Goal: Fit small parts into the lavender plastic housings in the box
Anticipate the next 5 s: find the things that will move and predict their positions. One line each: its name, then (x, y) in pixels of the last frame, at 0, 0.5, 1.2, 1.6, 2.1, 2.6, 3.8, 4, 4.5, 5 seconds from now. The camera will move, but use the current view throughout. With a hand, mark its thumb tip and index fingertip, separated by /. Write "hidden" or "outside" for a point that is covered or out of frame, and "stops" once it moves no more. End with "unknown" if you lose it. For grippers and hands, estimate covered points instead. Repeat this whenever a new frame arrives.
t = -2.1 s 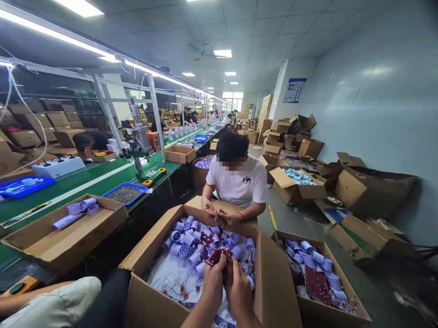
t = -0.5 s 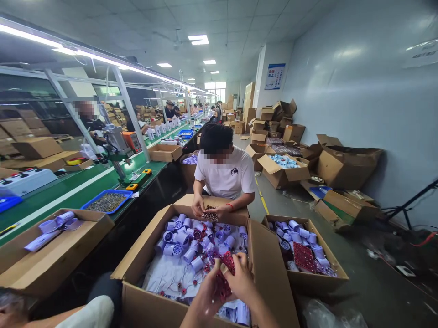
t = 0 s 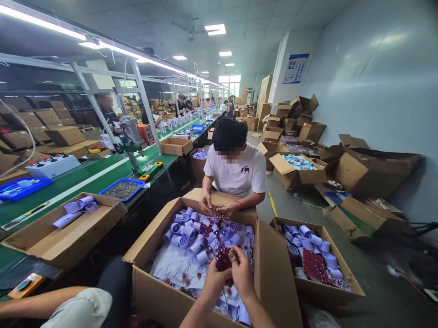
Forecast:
red circuit board panel with wires: (223, 259) (220, 247) (224, 249) (223, 250) (224, 248) (222, 251) (228, 259) (232, 261) (225, 254) (228, 259)
left hand: (239, 268)/(229, 264) (232, 251)/(226, 253) (233, 250)/(230, 254) (231, 250)/(226, 254) (229, 248)/(226, 246) (230, 252)/(225, 249) (242, 267)/(236, 262) (237, 259)/(234, 261) (235, 258)/(229, 264) (235, 256)/(229, 257)
right hand: (229, 250)/(226, 249) (229, 247)/(225, 243) (226, 238)/(223, 239) (234, 233)/(232, 235) (232, 242)/(229, 241) (233, 250)/(228, 246) (231, 245)/(230, 243) (234, 241)/(231, 242) (233, 254)/(224, 245) (235, 253)/(228, 249)

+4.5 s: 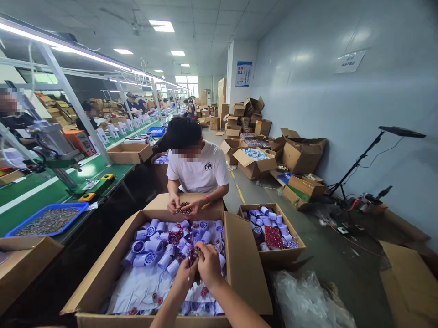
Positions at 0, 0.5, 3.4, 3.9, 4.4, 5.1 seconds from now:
red circuit board panel with wires: (273, 237) (273, 237) (273, 237) (274, 238) (243, 235) (212, 244)

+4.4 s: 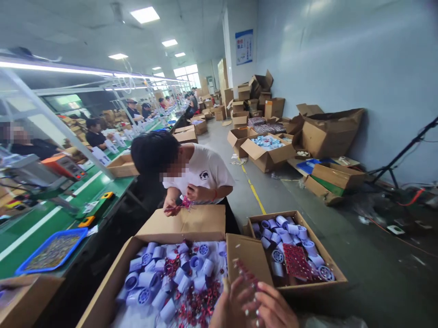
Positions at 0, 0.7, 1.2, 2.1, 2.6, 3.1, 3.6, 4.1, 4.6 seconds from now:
red circuit board panel with wires: (248, 282) outside outside outside outside outside outside outside outside
left hand: (236, 283)/(241, 281) (188, 319)/(204, 319) outside outside outside outside/(201, 327) outside outside outside
right hand: (261, 309)/(249, 311) outside/(205, 316) outside outside outside/(205, 323) outside/(203, 326) outside outside outside

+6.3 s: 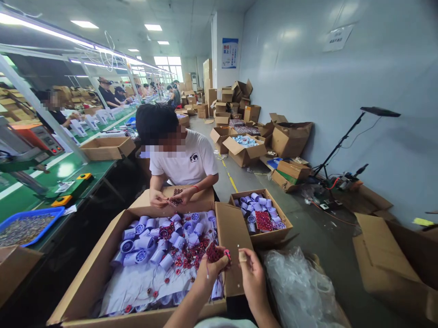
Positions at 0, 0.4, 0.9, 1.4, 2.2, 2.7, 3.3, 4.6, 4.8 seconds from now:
red circuit board panel with wires: (216, 254) (228, 279) (234, 229) (219, 246) (189, 257) (192, 261) (178, 262) (194, 250) (193, 253)
left hand: (231, 257)/(226, 253) (234, 297)/(234, 291) (214, 277)/(212, 271) (196, 258)/(191, 253) (193, 254)/(195, 255) (204, 256)/(201, 248) (185, 261)/(185, 254) (198, 252)/(198, 253) (199, 254)/(197, 252)
right hand: (242, 252)/(238, 252) (228, 261)/(225, 265) (244, 224)/(243, 225) (226, 235)/(228, 236) (198, 251)/(199, 254) (207, 246)/(206, 253) (246, 251)/(244, 258) (202, 249)/(199, 248) (202, 251)/(199, 247)

